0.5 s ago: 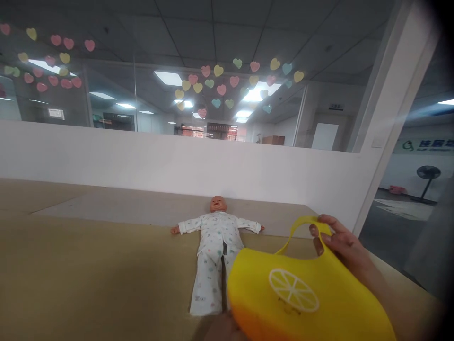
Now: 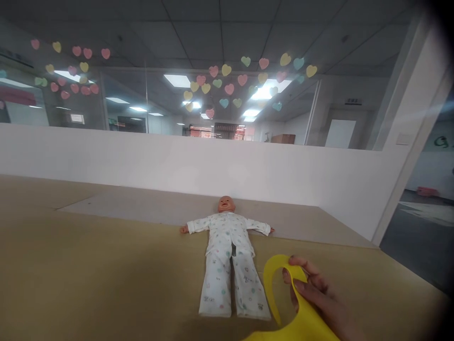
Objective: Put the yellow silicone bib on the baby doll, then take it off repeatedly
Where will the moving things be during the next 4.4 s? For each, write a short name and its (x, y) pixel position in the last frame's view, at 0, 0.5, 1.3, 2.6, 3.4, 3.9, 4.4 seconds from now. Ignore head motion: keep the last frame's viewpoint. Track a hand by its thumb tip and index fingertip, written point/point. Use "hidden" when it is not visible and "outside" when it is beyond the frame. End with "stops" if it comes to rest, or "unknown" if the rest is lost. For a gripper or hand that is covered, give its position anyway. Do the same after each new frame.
yellow silicone bib with orange pocket: (302, 327) (262, 323) (236, 223) (230, 222) (229, 224) stops
baby doll in white pajamas: (229, 242) (229, 242) (229, 242) (229, 242) (229, 242) (229, 242) (230, 212)
right hand: (295, 278)/(291, 263) (287, 272)/(284, 258) (254, 194)/(255, 183) (243, 207)/(244, 201) (245, 206)/(249, 200) (241, 203)/(239, 205) (240, 203)/(239, 204)

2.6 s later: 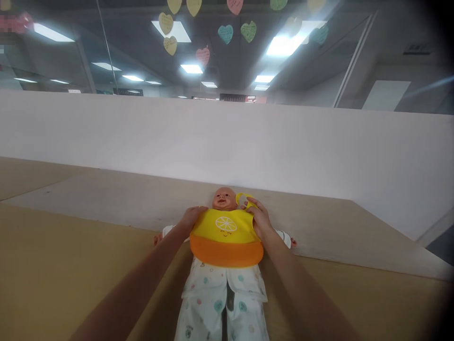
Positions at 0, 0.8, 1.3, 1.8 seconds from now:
left hand: (208, 211)/(207, 213) (209, 210)/(209, 211) (211, 202)/(215, 207) (208, 200)/(215, 200)
right hand: (248, 210)/(249, 199) (251, 206)/(256, 196) (245, 199)/(242, 203) (244, 200)/(242, 200)

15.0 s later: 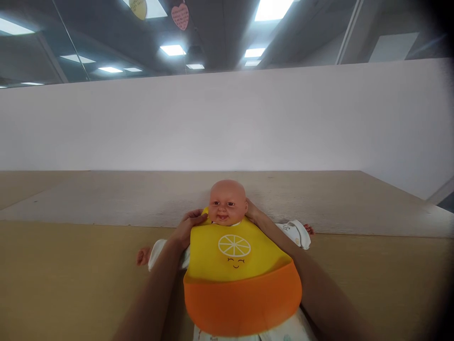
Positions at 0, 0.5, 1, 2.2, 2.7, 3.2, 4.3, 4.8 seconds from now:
yellow silicone bib with orange pocket: (237, 267) (238, 266) (238, 264) (239, 255) (239, 252) stops
baby doll in white pajamas: (240, 298) (240, 299) (241, 297) (239, 293) (240, 292) (240, 292) (240, 293) (239, 289)
right hand: (232, 199)/(227, 201) (233, 205)/(231, 207) (239, 210)/(230, 200) unknown

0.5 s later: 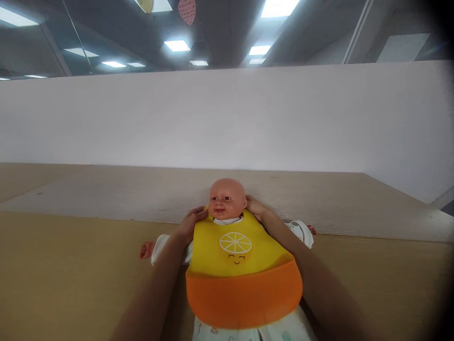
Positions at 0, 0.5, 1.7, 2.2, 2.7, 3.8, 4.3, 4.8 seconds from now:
yellow silicone bib with orange pocket: (238, 263) (238, 261) (240, 252) (240, 250) stops
baby doll in white pajamas: (240, 296) (241, 293) (240, 289) stops
left hand: (211, 213)/(210, 212) (210, 210)/(210, 208) (210, 207)/(212, 207) (213, 209)/(215, 210) (212, 214)/(214, 208) (214, 216)/(212, 208) (212, 216)/(214, 207) (213, 210)/(210, 198)

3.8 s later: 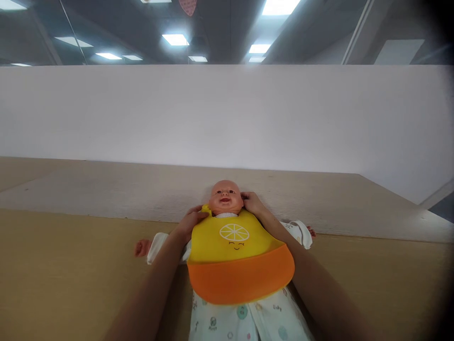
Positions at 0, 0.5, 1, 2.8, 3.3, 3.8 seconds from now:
yellow silicone bib with orange pocket: (237, 250) (234, 249) (234, 249) (230, 244) (230, 253) (230, 253)
baby doll in white pajamas: (238, 289) (236, 285) (236, 286) (232, 297) stops
left hand: (212, 215)/(210, 207) (210, 214)/(212, 206) (210, 209)/(207, 197) (202, 219)/(203, 212) (187, 255)/(185, 239) (176, 265)/(177, 272)
right hand: (240, 202)/(234, 201) (238, 207)/(230, 201) (232, 201)/(227, 195) (264, 227)/(260, 221) (292, 290)/(286, 292) (298, 275)/(288, 271)

